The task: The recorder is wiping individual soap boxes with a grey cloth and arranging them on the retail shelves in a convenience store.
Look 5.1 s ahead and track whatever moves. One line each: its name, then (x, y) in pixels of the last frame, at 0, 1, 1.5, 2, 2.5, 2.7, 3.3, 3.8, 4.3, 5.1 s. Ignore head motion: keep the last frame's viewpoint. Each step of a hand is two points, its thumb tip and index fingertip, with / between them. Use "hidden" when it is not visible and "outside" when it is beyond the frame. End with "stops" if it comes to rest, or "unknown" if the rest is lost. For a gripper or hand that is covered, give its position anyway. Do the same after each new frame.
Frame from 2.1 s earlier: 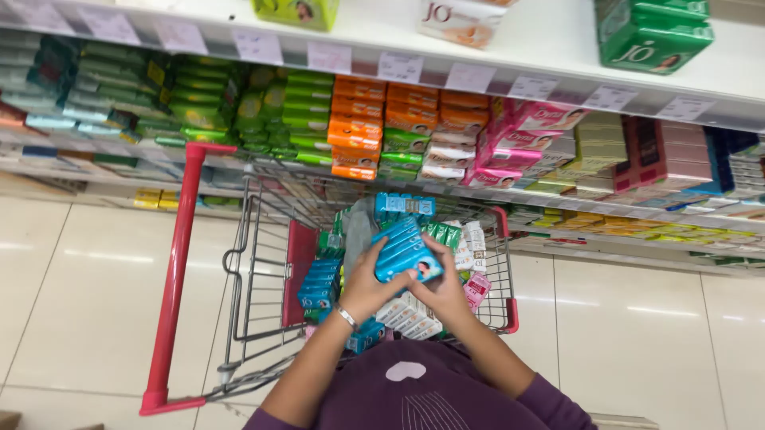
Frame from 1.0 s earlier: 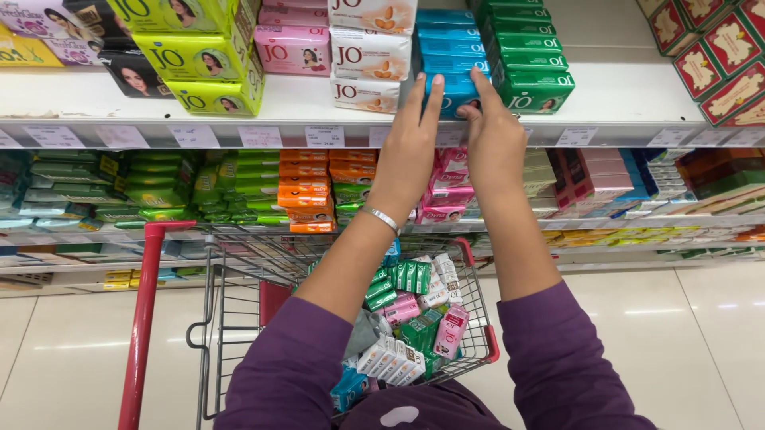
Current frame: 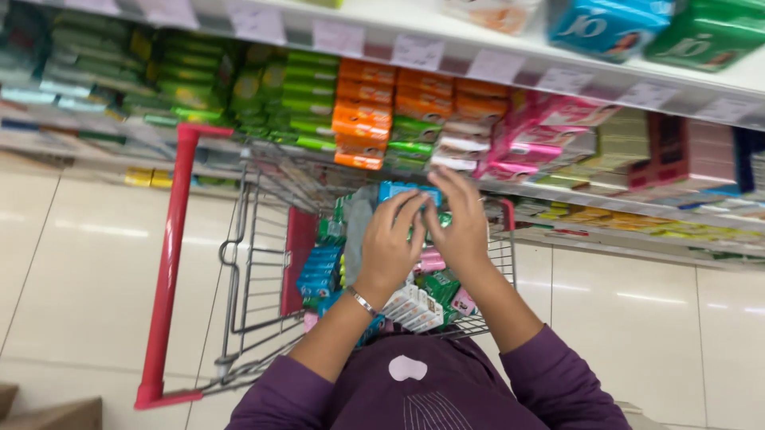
blue JO soap multipack: (409, 193) (413, 198) (400, 216) (345, 256) (335, 263) (331, 257) (348, 282) (351, 288) (368, 304) (352, 297)
grey cloth: (357, 227) (357, 227) (366, 242) (331, 225) (322, 240) (325, 242) (344, 237) (351, 258) (336, 250) (349, 264)
left hand: (420, 217)/(423, 196) (389, 222)/(384, 184) (370, 226)/(376, 228) (330, 236)/(348, 237) (314, 252)/(320, 248) (320, 250)/(322, 247) (329, 267)/(354, 254) (334, 265)/(361, 258) (351, 264)/(376, 273) (326, 270)/(359, 267)
right hand: (429, 202)/(436, 175) (403, 218)/(393, 185) (408, 235)/(411, 209) (358, 273)/(364, 234) (362, 278)/(361, 269) (349, 277)/(341, 264) (365, 252)/(354, 237) (375, 285)/(374, 260) (381, 255)/(379, 244) (369, 254)/(371, 247)

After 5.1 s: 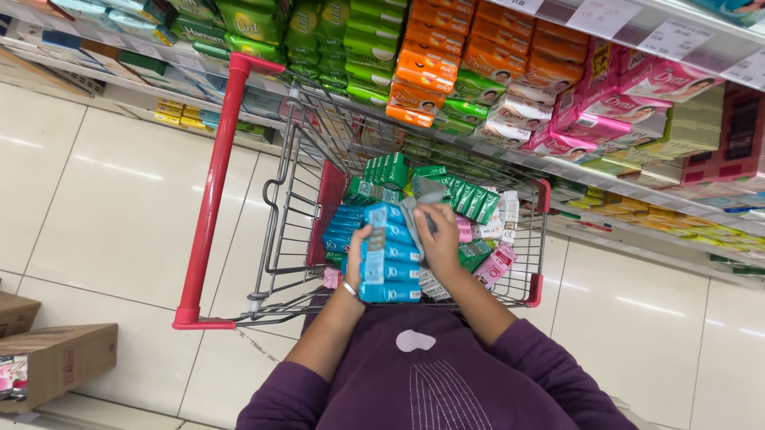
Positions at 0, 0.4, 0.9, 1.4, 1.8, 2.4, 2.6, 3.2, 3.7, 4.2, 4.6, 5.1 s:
blue JO soap multipack: (390, 254) (383, 251) (406, 250) (402, 246) (401, 260) (387, 238) (383, 237) (407, 247) (406, 251) (402, 246) stops
grey cloth: (421, 209) (416, 227) (416, 210) (423, 243) (439, 248) (432, 279) (429, 277) (429, 224) (424, 218) (424, 238) (429, 253) (430, 217)
left hand: (369, 224)/(400, 227) (363, 224)/(394, 224) (421, 282)/(384, 197) (421, 292)/(393, 208) (379, 239)/(407, 221) (362, 220)/(390, 213) (361, 219)/(391, 213) (386, 226)/(407, 227) (383, 215)/(411, 224) (379, 208)/(413, 219) (366, 205)/(415, 215) (383, 212)/(413, 218)
right hand: (416, 213)/(418, 207) (410, 246)/(412, 234) (425, 232)/(420, 223) (417, 290)/(412, 273) (437, 208)/(423, 200) (424, 237)/(416, 240) (418, 236)/(410, 233) (429, 212)/(425, 205) (421, 211)/(421, 204) (422, 236)/(417, 230) (426, 235)/(419, 227) (424, 222)/(427, 211)

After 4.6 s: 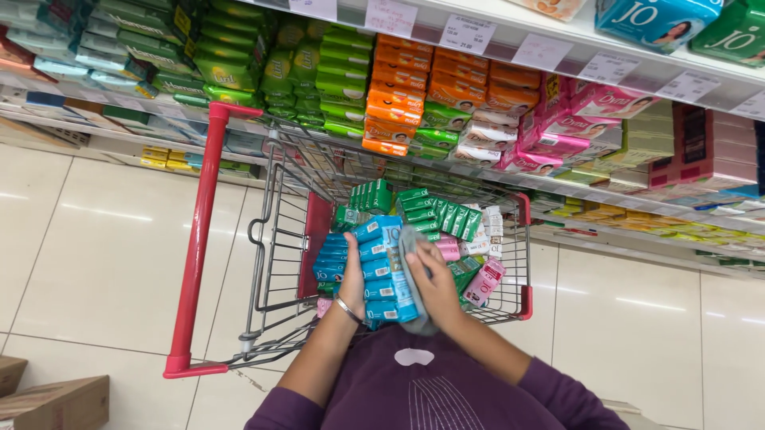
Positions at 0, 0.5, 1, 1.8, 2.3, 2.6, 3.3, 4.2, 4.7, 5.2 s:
blue JO soap multipack: (386, 270) (384, 270) (381, 269) (377, 269) (376, 267) (383, 290) (354, 253) (352, 253) (359, 261) (381, 262)
grey cloth: (414, 275) (410, 240) (399, 242) (396, 260) (408, 268) (407, 249) (385, 250) (383, 245) (385, 244) (409, 261)
left hand: (348, 234)/(397, 239) (365, 239)/(395, 242) (352, 235)/(393, 235) (370, 246)/(367, 216) (402, 295)/(379, 228) (381, 285)/(381, 237) (335, 229)/(369, 227) (315, 233)/(370, 218) (347, 235)/(380, 225) (364, 239)/(397, 236)
right hand: (409, 257)/(401, 250) (405, 245)/(407, 234) (398, 264)/(395, 253) (389, 261)/(389, 250) (402, 281)/(393, 266) (406, 249)/(400, 237) (395, 279)/(390, 242) (378, 253)/(374, 217) (377, 261)/(376, 220) (406, 238)/(406, 208)

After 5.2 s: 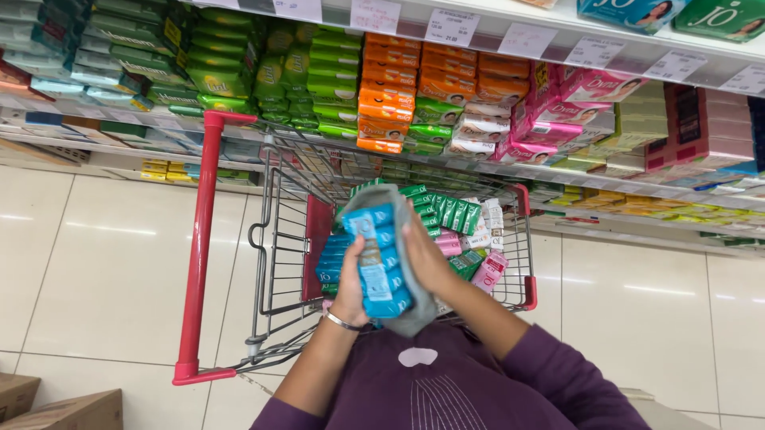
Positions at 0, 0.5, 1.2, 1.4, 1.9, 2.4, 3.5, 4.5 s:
blue JO soap multipack: (379, 259) (394, 272) (406, 275) (406, 254) (389, 253) (377, 249) (368, 220) (370, 233)
grey cloth: (406, 257) (419, 259) (445, 264) (442, 264) (428, 284) (419, 275) (392, 253) (403, 261)
left hand: (361, 237)/(393, 232) (390, 249)/(413, 253) (382, 247)/(416, 245) (372, 224)/(401, 226) (377, 232)/(379, 214) (365, 227)/(372, 214) (363, 228)/(392, 223) (358, 223)/(390, 222)
right hand: (402, 234)/(400, 204) (418, 229)/(416, 206) (441, 215)/(423, 206) (444, 206)/(424, 202) (417, 244)/(412, 223) (404, 231)/(403, 210) (390, 264)/(389, 256) (391, 270)/(398, 245)

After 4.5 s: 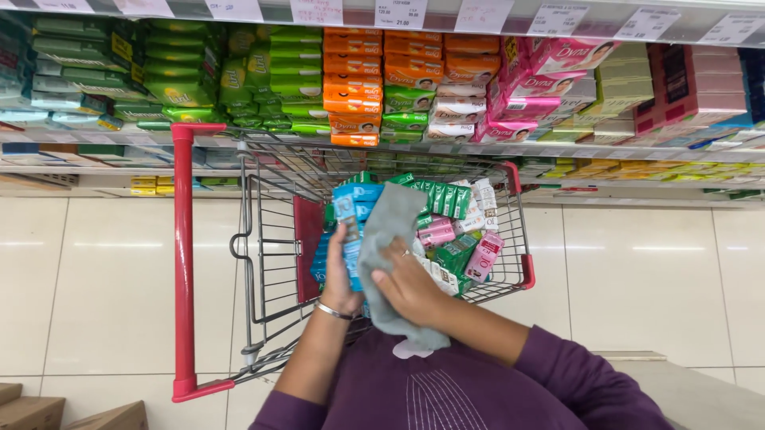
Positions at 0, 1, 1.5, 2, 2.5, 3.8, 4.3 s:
blue JO soap multipack: (355, 233) (361, 219) (393, 249) (396, 246) (390, 229) (565, 145) (580, 73)
grey cloth: (394, 257) (395, 276) (418, 222) (415, 234) (411, 253) (451, 282) (451, 282)
left hand: (341, 225)/(376, 220) (357, 228)/(334, 193) (411, 274)/(386, 226) (406, 268)/(393, 227) (398, 252)/(369, 232) (529, 221)/(502, 140) (537, 156)/(512, 78)
right hand: (381, 267)/(388, 241) (399, 261)/(395, 233) (429, 248)/(420, 230) (425, 257)/(421, 226) (428, 234)/(435, 216) (524, 215)/(540, 169) (536, 149)/(554, 107)

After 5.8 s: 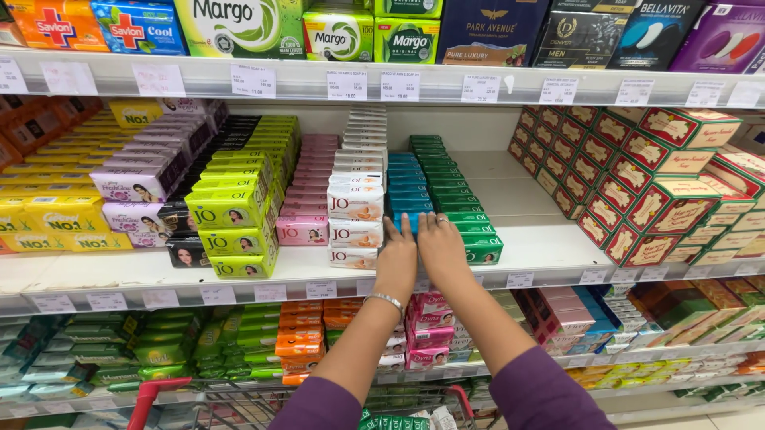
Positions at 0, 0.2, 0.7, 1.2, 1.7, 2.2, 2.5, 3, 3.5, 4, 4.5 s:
blue JO soap multipack: (403, 168) (403, 161) (400, 145) (399, 144) (394, 150) hidden hidden hidden hidden hidden hidden
blue JO soap multipack: (410, 205) (408, 196) (405, 178) (404, 174) (403, 183) hidden hidden hidden hidden hidden hidden
left hand: (403, 245)/(401, 213) (403, 233)/(403, 204) (402, 211)/(393, 186) (403, 209)/(389, 186) (395, 296)/(383, 257) outside/(276, 405) outside outside outside outside outside
right hand: (427, 234)/(426, 216) (424, 222)/(424, 203) (418, 203)/(418, 187) (417, 206)/(395, 187) (400, 288)/(387, 255) (295, 426)/(280, 399) outside outside outside outside outside

